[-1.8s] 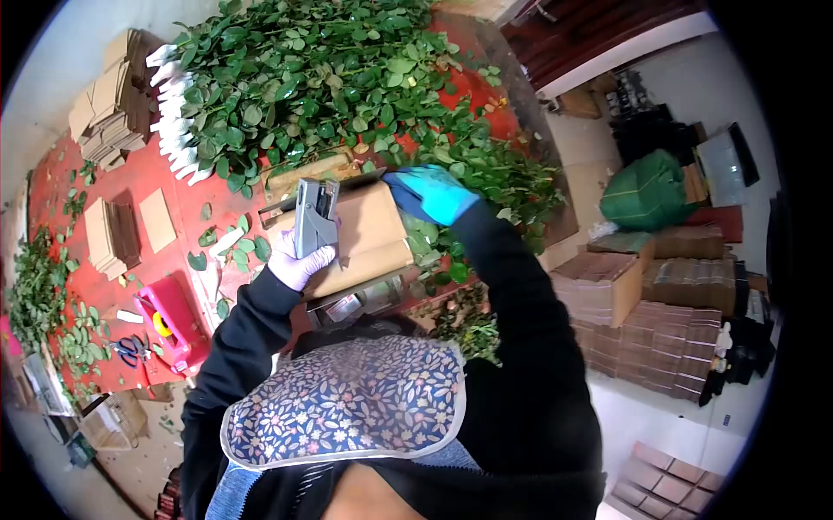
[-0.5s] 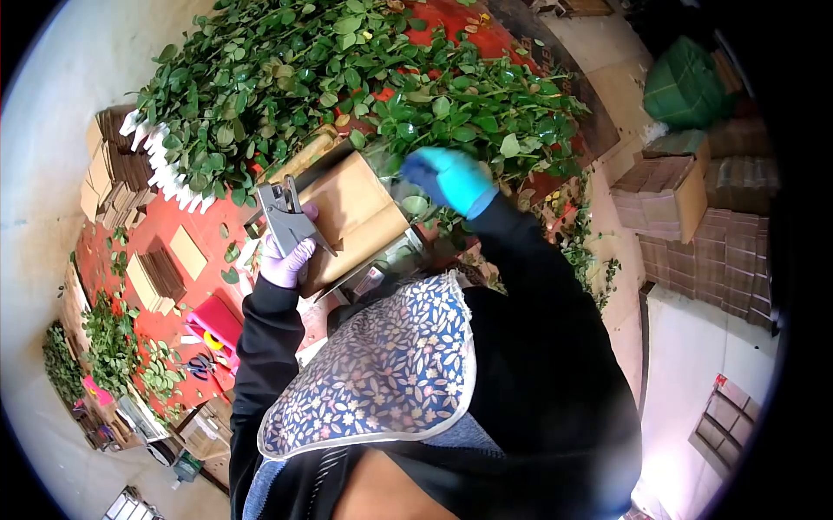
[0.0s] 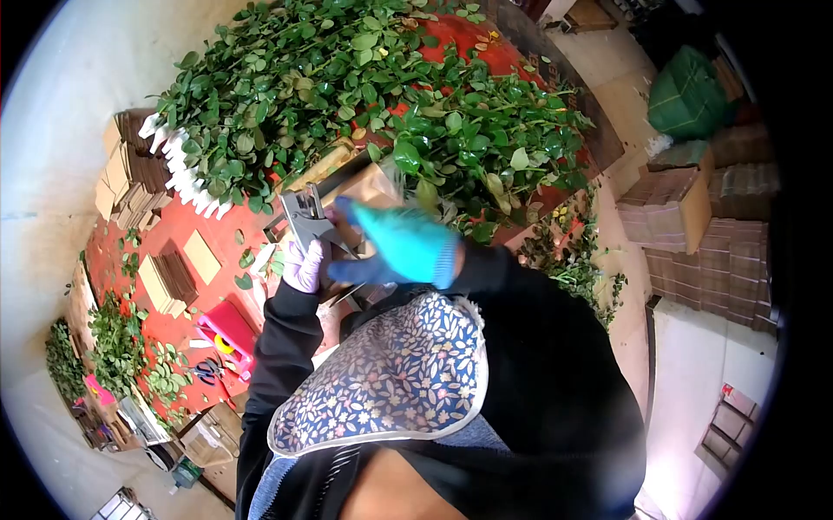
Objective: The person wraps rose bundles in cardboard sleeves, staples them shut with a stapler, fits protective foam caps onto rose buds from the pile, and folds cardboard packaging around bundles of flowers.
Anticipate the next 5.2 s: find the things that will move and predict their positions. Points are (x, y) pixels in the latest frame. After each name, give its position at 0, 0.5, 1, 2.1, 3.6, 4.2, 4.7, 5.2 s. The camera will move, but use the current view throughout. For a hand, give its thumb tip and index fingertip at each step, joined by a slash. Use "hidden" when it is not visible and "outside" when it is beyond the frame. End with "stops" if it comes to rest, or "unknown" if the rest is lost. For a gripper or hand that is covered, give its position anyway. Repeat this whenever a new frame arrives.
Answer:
grey metal plier stapler: (310, 221) (369, 165) (479, 182) (418, 197) (413, 214) (327, 300) (261, 321) (269, 312)
rose bundle wrapped in cardboard: (368, 198) (363, 226) (360, 221) (342, 226) (334, 234) (304, 243) (327, 244) (325, 253)
left hand: (319, 245)/(326, 213) (350, 249)/(335, 202) (362, 264)/(328, 188) (359, 254)/(355, 214) (358, 269)/(353, 225) (333, 322)/(350, 262) (283, 315)/(264, 311) (224, 358)/(224, 365)
right hand: (345, 264)/(355, 195) (371, 198)/(366, 156) (502, 197)/(440, 158) (435, 217)/(424, 202) (427, 228)/(420, 209) (347, 219)/(331, 195) (383, 202)/(357, 171) (318, 290)/(290, 265)

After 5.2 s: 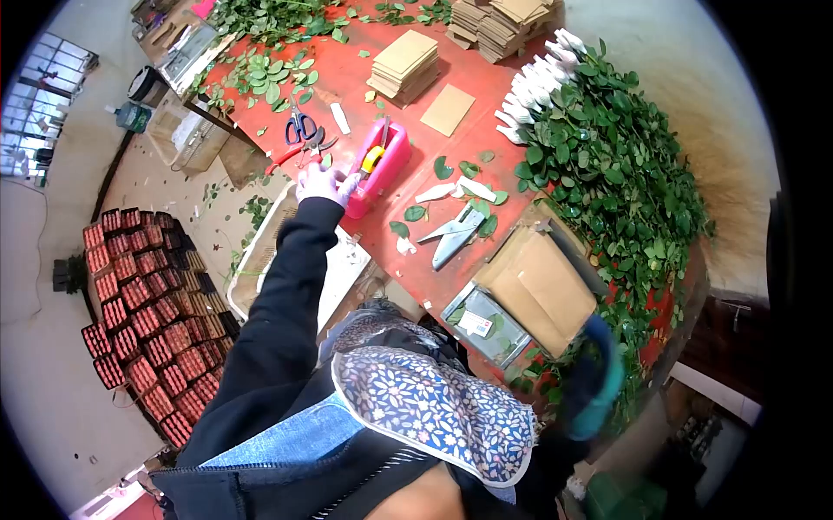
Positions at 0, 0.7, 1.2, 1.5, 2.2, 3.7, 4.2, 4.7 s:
left hand: (358, 177)/(343, 177) (271, 302)/(275, 309) (351, 321)/(348, 327) (552, 390)/(545, 391) (542, 387)/(534, 390) (520, 339)/(514, 338) (521, 358)/(512, 348) (455, 351)/(456, 347)
right hand: (584, 354)/(600, 326) (332, 204)/(324, 208) (451, 279)/(439, 255) (647, 301)/(638, 286) (560, 294)/(557, 291) (537, 396)/(538, 383) (525, 419)/(528, 400) (532, 402)/(537, 395)

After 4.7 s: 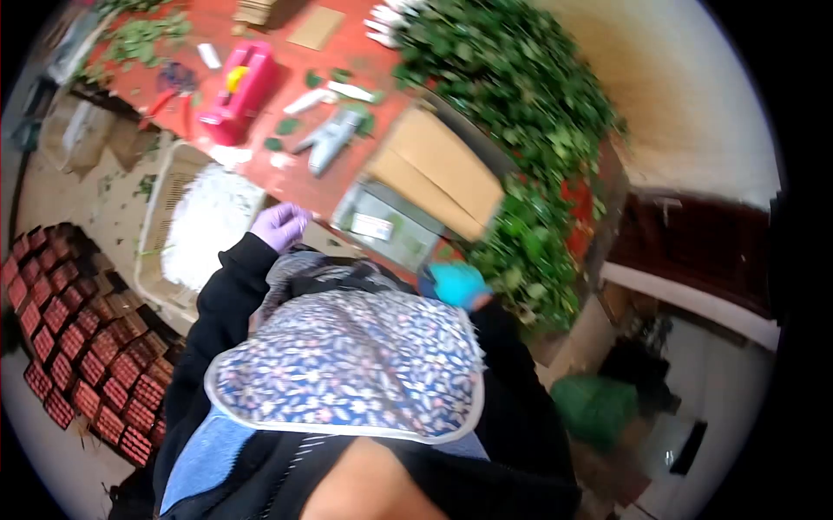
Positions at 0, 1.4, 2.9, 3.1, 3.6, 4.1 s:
rose bundle wrapped in cardboard: (442, 175) (442, 175) (511, 200) (563, 211) (136, 193) (151, 456)
left hand: (301, 214)/(305, 214) (298, 208)/(306, 177) (488, 150)/(474, 128) (522, 185)/(514, 108) (148, 363)/(52, 157) (171, 454)/(155, 457)
right hand: (423, 280)/(430, 275) (407, 157)/(375, 147) (543, 278)/(523, 257) (585, 297)/(574, 264) (248, 55)/(235, 43) (92, 376)/(93, 382)

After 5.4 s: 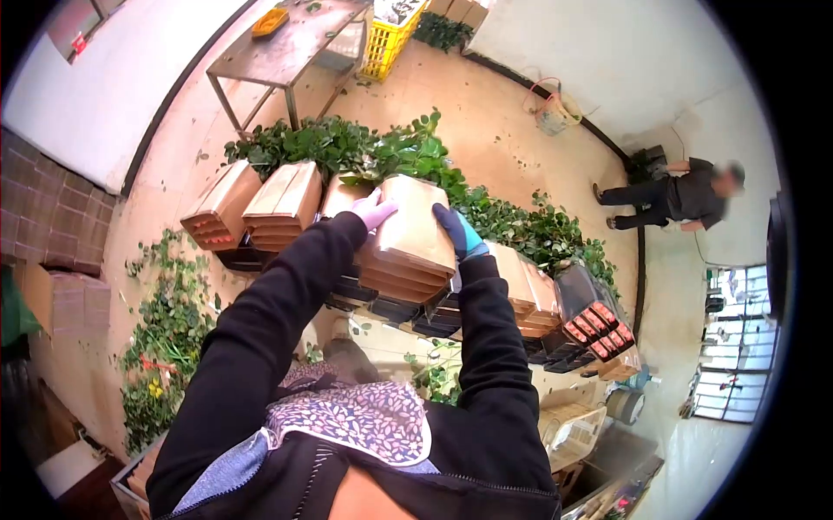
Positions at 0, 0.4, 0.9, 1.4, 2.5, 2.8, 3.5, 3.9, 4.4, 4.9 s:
rose bundle wrapped in cardboard: (409, 231) (405, 224) (204, 317) hidden hidden hidden hidden hidden hidden hidden
large brown cardboard sheet: hidden hidden hidden hidden (215, 518) (247, 516) outside outside outside outside
left hand: (395, 200)/(382, 193) (389, 195)/(382, 194) (270, 397)/(268, 400) (306, 497)/(310, 494) outside/(242, 516) (276, 517)/(277, 514) outside outside outside outside
right hand: (434, 208)/(425, 210) (452, 205)/(447, 202) (268, 364)/(271, 360) (219, 495)/(195, 488) (207, 509)/(211, 512) (251, 512)/(253, 508) outside outside outside outside

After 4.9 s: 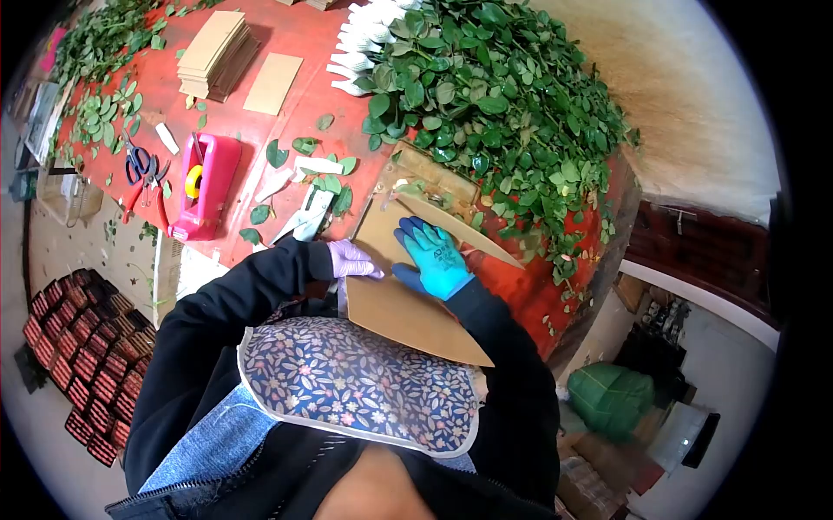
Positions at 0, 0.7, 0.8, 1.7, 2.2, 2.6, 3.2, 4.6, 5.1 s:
large brown cardboard sheet: (410, 273) (402, 272) (402, 277) (413, 264) (410, 265) (405, 276) (404, 284) (422, 306) (412, 306)
small cardboard insert: (272, 83) (283, 74) (273, 70) (394, 241) (386, 239) (381, 247) (375, 247) (396, 268) (394, 268)
bunch of roses with white foam caps: hidden hidden hidden hidden hidden hidden hidden (469, 82) (598, 107)
left hand: (369, 270)/(378, 276) (276, 85)/(261, 68) (267, 82)/(265, 70) (374, 253)/(365, 252) (373, 255)/(362, 252) (354, 249)/(340, 246) (359, 242)/(358, 235) (386, 257)/(391, 243) (375, 267)/(388, 241)
right hand: (401, 269)/(401, 235) (399, 269)/(399, 234) (399, 269)/(398, 235) (407, 257)/(407, 244) (385, 275)/(390, 236) (387, 271)/(391, 233) (384, 271)/(389, 236) (452, 89)/(454, 63) (598, 136)/(594, 116)

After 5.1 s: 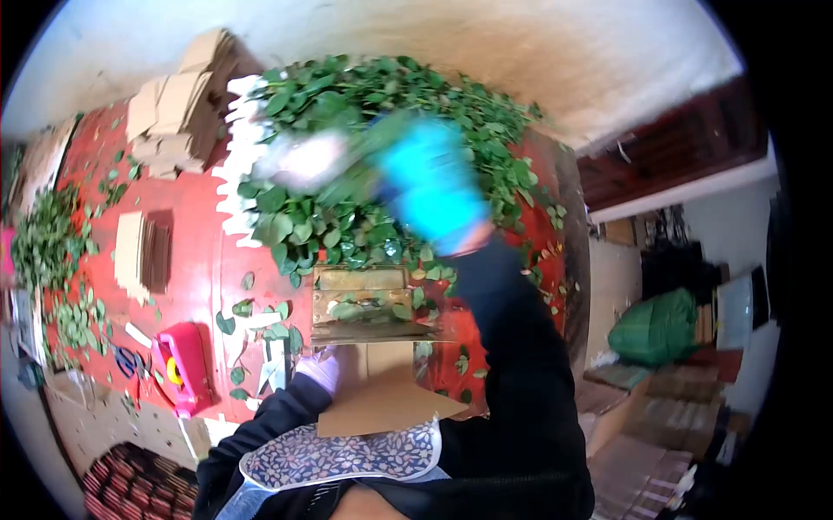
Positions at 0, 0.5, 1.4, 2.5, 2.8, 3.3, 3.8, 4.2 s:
bunch of roses with white foam caps: (371, 159) (302, 185) (358, 207) (515, 135) (579, 162) (317, 192) (580, 100) (347, 0)
left hand: (337, 369)/(337, 345) (336, 363)/(339, 351) (278, 354)/(292, 346) (263, 234)/(261, 210) (238, 176)/(225, 153) (245, 200)/(242, 192) (249, 197)/(241, 181) (252, 202)/(247, 187)
right hand: (387, 181)/(374, 169) (305, 191)/(309, 178) (360, 233)/(355, 215) (511, 183)/(493, 177) (538, 159)/(539, 146) (327, 221)/(330, 198) (560, 120)/(579, 99) (337, 1)/outside

